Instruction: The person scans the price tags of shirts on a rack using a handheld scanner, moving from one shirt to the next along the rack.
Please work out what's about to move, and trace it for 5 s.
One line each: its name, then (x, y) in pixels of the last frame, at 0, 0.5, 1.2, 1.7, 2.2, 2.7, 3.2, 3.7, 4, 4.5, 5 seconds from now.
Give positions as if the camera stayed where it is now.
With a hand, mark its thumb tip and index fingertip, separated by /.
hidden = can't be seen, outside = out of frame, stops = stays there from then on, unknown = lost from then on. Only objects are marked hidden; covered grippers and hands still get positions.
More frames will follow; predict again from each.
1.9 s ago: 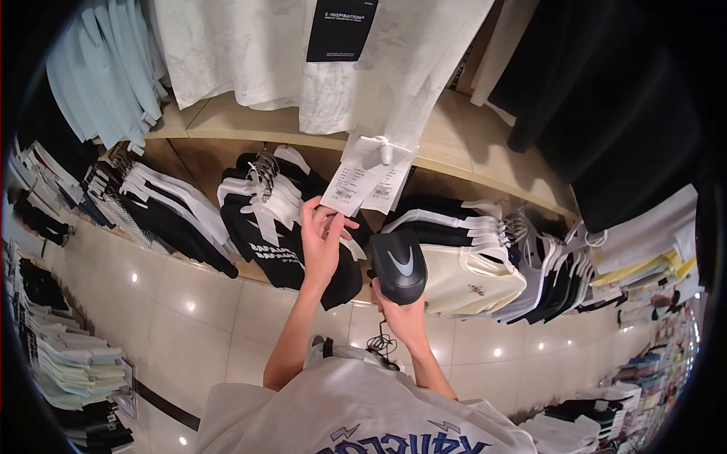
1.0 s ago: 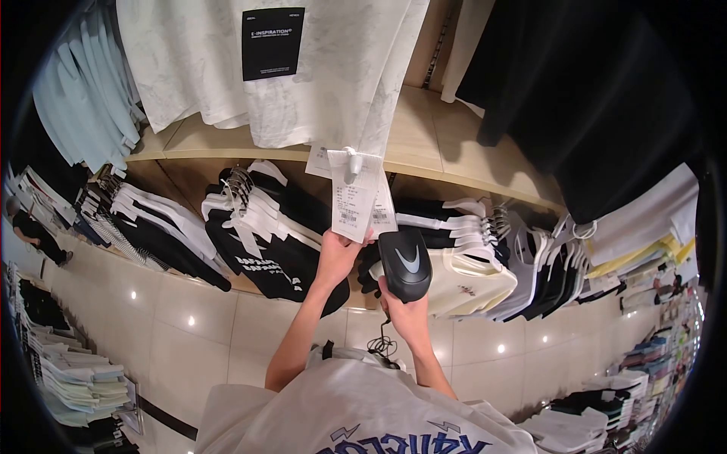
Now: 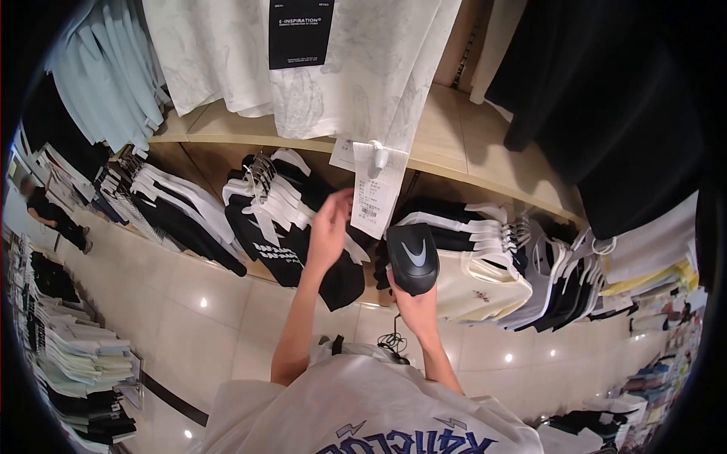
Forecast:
black handheld barcode scanner: (412, 259) (388, 273) (336, 245) (333, 251) (377, 306) (488, 312) (540, 331) (571, 301) (576, 294) (578, 289) (590, 294)
white barcode price tag: (342, 153) (352, 155) (329, 182) (331, 179) hidden hidden hidden hidden hidden hidden hidden
white price tag with cord loop: hidden hidden hidden hidden hidden hidden hidden (575, 250) (576, 250) (583, 247) (597, 254)
left hand: (348, 206)/(351, 192) (350, 166)/(350, 169) (319, 208)/(315, 203) (320, 208)/(318, 206) (365, 286)/(368, 282) (458, 342)/(462, 324) (506, 334)/(506, 328) (562, 269)/(562, 252) (565, 262)/(564, 257) (568, 267)/(568, 262) (580, 273)/(576, 268)
right hand: (388, 274)/(394, 272) (368, 293)/(376, 278) (310, 263)/(315, 266) (310, 273)/(318, 268) (365, 323)/(370, 310) (473, 320)/(475, 315) (526, 330)/(525, 332) (559, 305)/(560, 304) (563, 297)/(565, 297) (570, 297)/(569, 298) (584, 310)/(585, 302)

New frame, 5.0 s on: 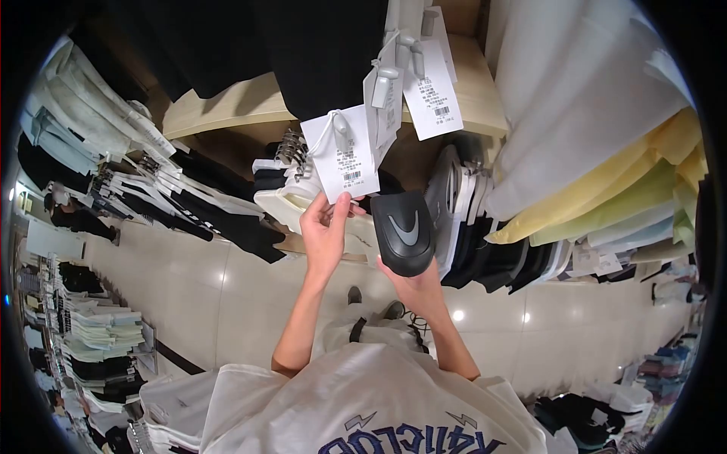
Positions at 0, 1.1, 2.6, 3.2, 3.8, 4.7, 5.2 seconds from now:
black handheld barcode scanner: (403, 233) (371, 228) (429, 221) (419, 212) (427, 193) (406, 197) (403, 199)
white price tag with cord loop: (342, 153) (343, 156) (304, 120) stops
white price tag with security pin: hidden hidden (394, 71) (401, 77) (393, 87) (382, 98) (377, 99)
left hand: (347, 194)/(354, 188) (341, 200)/(342, 183) (372, 150)/(354, 118) (374, 124)/(363, 112) (359, 127)/(351, 129) (350, 150)/(349, 140) (346, 154)/(346, 147)
right hand: (379, 260)/(384, 247) (347, 249)/(357, 244) (398, 242)/(407, 225) (387, 234)/(397, 216) (396, 205)/(400, 207) (373, 211)/(379, 220) (370, 212)/(375, 223)

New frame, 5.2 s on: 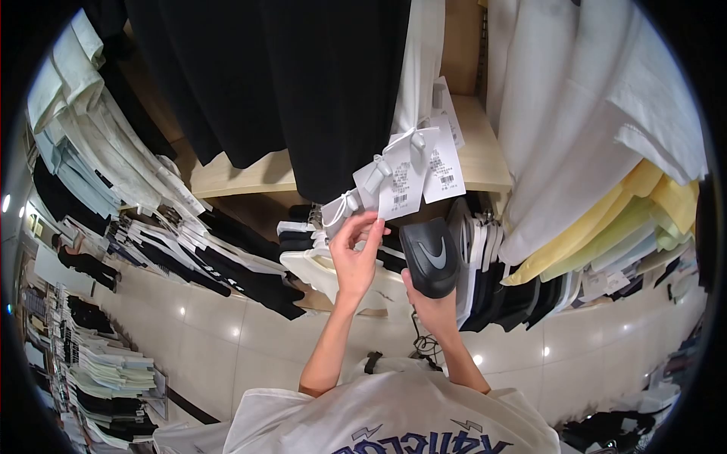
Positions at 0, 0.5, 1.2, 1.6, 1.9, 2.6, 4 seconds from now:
black handheld barcode scanner: (431, 258) (413, 277) (417, 282) (400, 278) (393, 274) (391, 273) (446, 269)
white price tag with security pin: (404, 174) (430, 159) stops
white price tag with security pin: (368, 182) (368, 182) (385, 188) (368, 202) (363, 206) (360, 183) (398, 187)
left hand: (380, 222)/(379, 216) (394, 224)/(381, 204) (363, 227)/(363, 224) (354, 242)/(354, 241) (350, 246)/(350, 246) (340, 218)/(338, 207) (427, 241)/(427, 231)
right hand: (403, 272)/(408, 281) (397, 300)/(402, 288) (398, 304)/(404, 289) (381, 302)/(387, 283) (375, 300)/(380, 283) (378, 299)/(383, 284) (422, 285)/(428, 270)

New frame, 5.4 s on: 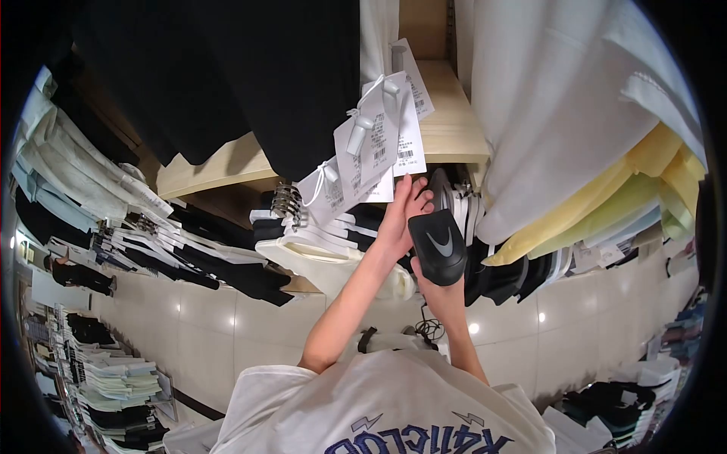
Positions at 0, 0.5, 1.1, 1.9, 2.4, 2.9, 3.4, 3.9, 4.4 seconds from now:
black handheld barcode scanner: (437, 246) (432, 242) (419, 235) (436, 229) (454, 241) (459, 237) (455, 229) (446, 222) (419, 212)
white price tag with security pin: (410, 140) (408, 152) (403, 166) (411, 158) (398, 146) stops
white price tag with security pin: (413, 77) (413, 77) (413, 77) (413, 77) (413, 77) (413, 77) (403, 85) (390, 116) (369, 132)
left hand: (402, 174)/(418, 176) (407, 187)/(404, 185) (390, 213)/(388, 214) (404, 193)/(404, 184) (421, 193)/(435, 198) (408, 129)/(398, 115) (411, 124)/(402, 108) (382, 160)/(373, 143) (353, 178)/(352, 164)
right hand: (412, 264)/(420, 251) (406, 260)/(412, 256) (393, 252)/(398, 250) (411, 245)/(418, 242) (429, 262)/(435, 243) (433, 254)/(437, 255) (423, 250)/(432, 232) (419, 237)/(423, 244) (393, 232)/(398, 234)

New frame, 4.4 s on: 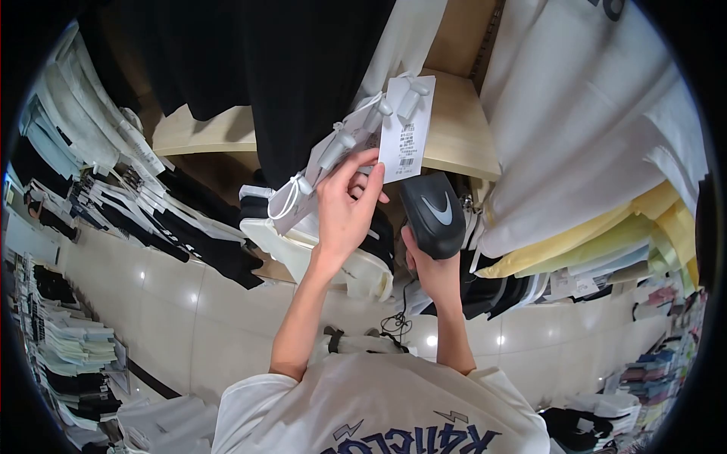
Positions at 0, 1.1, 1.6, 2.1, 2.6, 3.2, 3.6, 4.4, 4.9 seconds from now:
black handheld barcode scanner: (433, 215) (443, 241) (440, 264) (413, 295) (385, 327) (495, 333) (556, 331) (593, 307) (588, 314)
left hand: (381, 169)/(380, 155) (374, 166)/(371, 155) (393, 243)/(394, 246) (399, 341)/(398, 324) (375, 372)/(377, 353) (460, 355)/(460, 352) (533, 324)/(532, 316) (580, 290)/(574, 268) (566, 303)/(560, 297)
right hand: (405, 229)/(409, 232) (415, 257)/(420, 247) (415, 283)/(420, 278) (394, 312)/(404, 301) (369, 347)/(380, 334) (479, 349)/(476, 345) (543, 342)/(539, 342) (586, 318)/(582, 323) (582, 327)/(580, 328)

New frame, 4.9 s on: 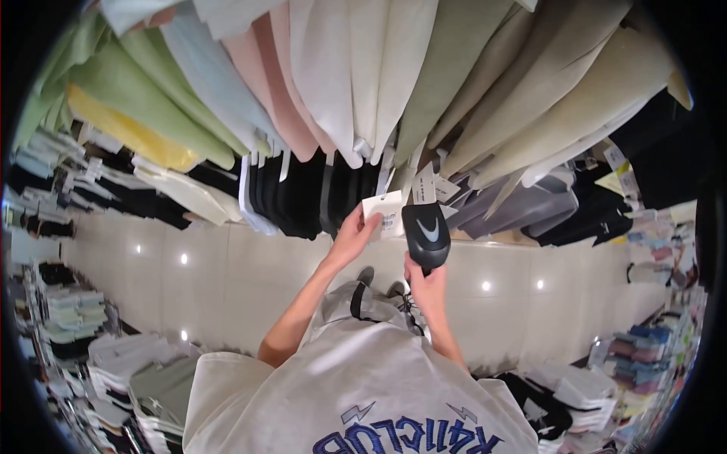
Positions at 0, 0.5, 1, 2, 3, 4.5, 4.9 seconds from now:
black handheld barcode scanner: (426, 235) (425, 257) (427, 256) (416, 253) (460, 247) (450, 248) (446, 251)
cream XIHO price tag: hidden hidden hidden hidden (427, 199) (415, 212) (415, 212)
left hand: (379, 213)/(381, 205) (380, 230)/(383, 218) (392, 234)/(392, 221) (375, 223)/(375, 215) (444, 221)/(412, 186) (425, 229)/(423, 212) (422, 233)/(418, 213)
right hand: (406, 256)/(406, 258) (413, 276)/(413, 268) (420, 276)/(419, 270) (411, 273)/(413, 265) (450, 264)/(451, 255) (440, 268)/(441, 259) (436, 271)/(438, 263)

